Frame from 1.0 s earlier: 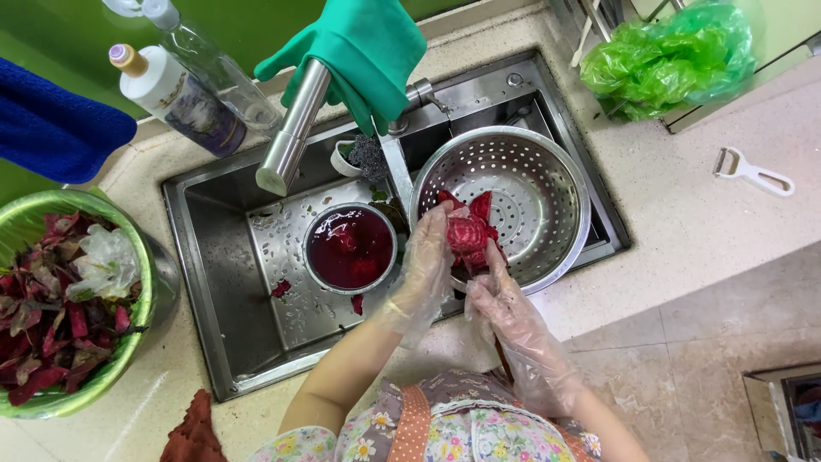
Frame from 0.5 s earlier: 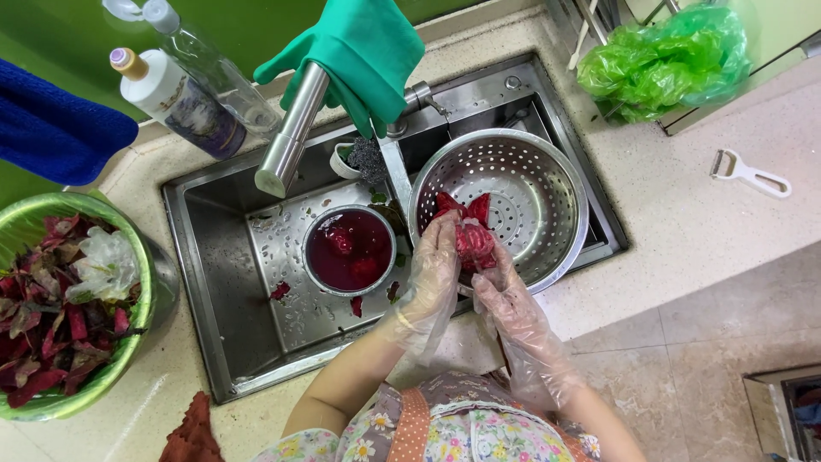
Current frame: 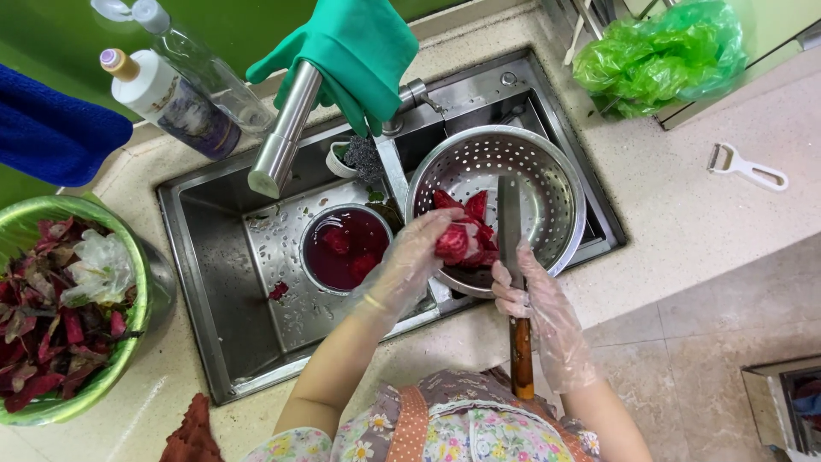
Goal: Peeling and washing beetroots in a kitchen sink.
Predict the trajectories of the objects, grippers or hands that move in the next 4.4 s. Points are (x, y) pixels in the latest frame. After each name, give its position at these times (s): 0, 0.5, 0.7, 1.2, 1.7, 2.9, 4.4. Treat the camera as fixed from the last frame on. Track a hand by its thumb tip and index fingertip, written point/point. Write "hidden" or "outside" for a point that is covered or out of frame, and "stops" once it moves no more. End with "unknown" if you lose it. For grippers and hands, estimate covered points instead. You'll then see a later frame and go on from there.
wooden-handled kitchen knife: (514, 280) (487, 307) (483, 294) (516, 285) (511, 292) (486, 295) (480, 275)
peeled beetroot chunk: (455, 241) (469, 239) (475, 241) hidden hidden (472, 255) hidden
left hand: (451, 216)/(464, 201) (448, 216)/(459, 204) (458, 220)/(470, 210) (468, 213)/(469, 191) (438, 219)/(438, 218) (457, 244)/(477, 243) (376, 254)/(374, 249)
right hand: (521, 238)/(498, 237) (470, 273)/(480, 226) (464, 268)/(477, 224) (525, 243)/(508, 266) (515, 251)/(497, 279) (468, 280)/(472, 236) (481, 243)/(469, 249)

